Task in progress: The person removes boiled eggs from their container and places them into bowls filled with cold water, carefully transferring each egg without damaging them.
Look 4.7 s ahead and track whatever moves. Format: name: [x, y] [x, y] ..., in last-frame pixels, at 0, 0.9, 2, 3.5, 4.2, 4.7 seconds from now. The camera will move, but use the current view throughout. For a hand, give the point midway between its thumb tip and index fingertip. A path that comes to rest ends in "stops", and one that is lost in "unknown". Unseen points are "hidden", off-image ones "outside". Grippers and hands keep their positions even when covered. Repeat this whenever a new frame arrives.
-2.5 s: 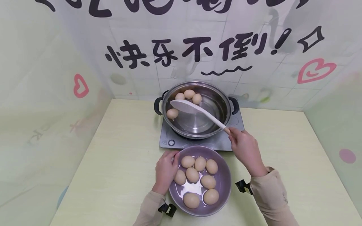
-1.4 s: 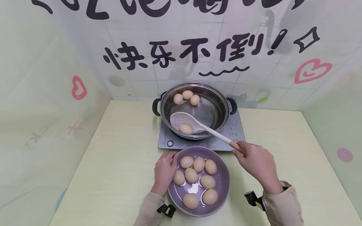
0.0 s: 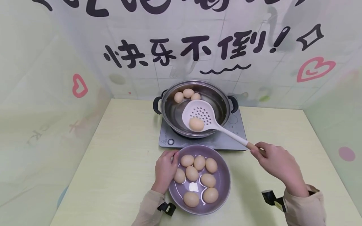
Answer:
white slotted spoon with wooden handle end: [217, 126] [225, 152] [219, 173] [221, 97] [214, 101] [206, 112]
brown egg: [196, 124] [202, 151] [196, 186] [199, 186] stops
brown egg: [196, 97] [196, 97] [196, 97] [195, 98] [192, 104] [190, 116]
right hand: [246, 152] [262, 183] [257, 195] [243, 119] [236, 121] [234, 132]

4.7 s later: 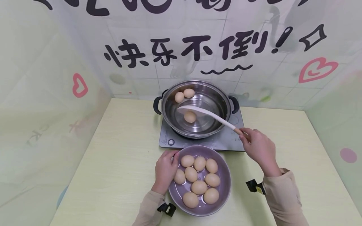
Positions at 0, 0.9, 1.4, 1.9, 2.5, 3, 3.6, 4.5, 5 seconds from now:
white slotted spoon with wooden handle end: [207, 112] [207, 126] [207, 127] [209, 126] [220, 132] [226, 164] [219, 174] [218, 164] [224, 121]
brown egg: [190, 117] [190, 129] [186, 126] [186, 123] [195, 129] [198, 164] [193, 177] [182, 189] [182, 189]
right hand: [235, 133] [237, 145] [236, 146] [236, 146] [255, 157] [269, 189] [258, 197] [259, 190] [258, 150]

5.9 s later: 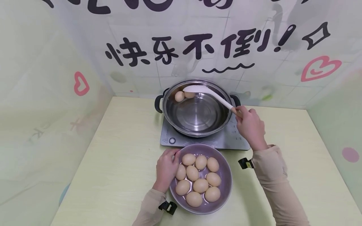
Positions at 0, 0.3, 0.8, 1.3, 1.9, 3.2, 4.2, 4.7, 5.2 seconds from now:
white slotted spoon with wooden handle end: [212, 93] [211, 100] [204, 112] [204, 122] [205, 124] [223, 131] [230, 164] [229, 158] [229, 127]
brown egg: [189, 94] [188, 102] [182, 119] [184, 125] [186, 125] [202, 128] [207, 165] [205, 173] [205, 173]
brown egg: [179, 96] [177, 99] [180, 106] stops
right hand: [232, 113] [233, 119] [232, 130] [231, 139] [235, 144] [259, 157] [267, 190] [267, 184] [264, 159]

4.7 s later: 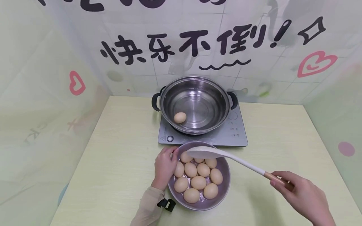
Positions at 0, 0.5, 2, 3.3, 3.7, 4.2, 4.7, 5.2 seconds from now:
white slotted spoon with wooden handle end: [226, 154] [227, 124] [204, 122] [229, 168] [230, 174] [233, 167] [247, 143] [264, 120]
brown egg: [180, 117] [180, 117] [187, 122] [209, 169] [210, 181] [212, 190] stops
right hand: [265, 179] [261, 155] [232, 144] [273, 193] [276, 196] [278, 190] [276, 185] [265, 147]

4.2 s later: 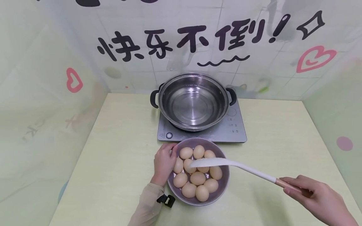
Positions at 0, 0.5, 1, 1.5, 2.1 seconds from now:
white slotted spoon with wooden handle end: [232, 163] [246, 139] [263, 116] [252, 114] [249, 116]
right hand: [277, 185] [274, 180] [264, 142] [254, 136] [252, 140]

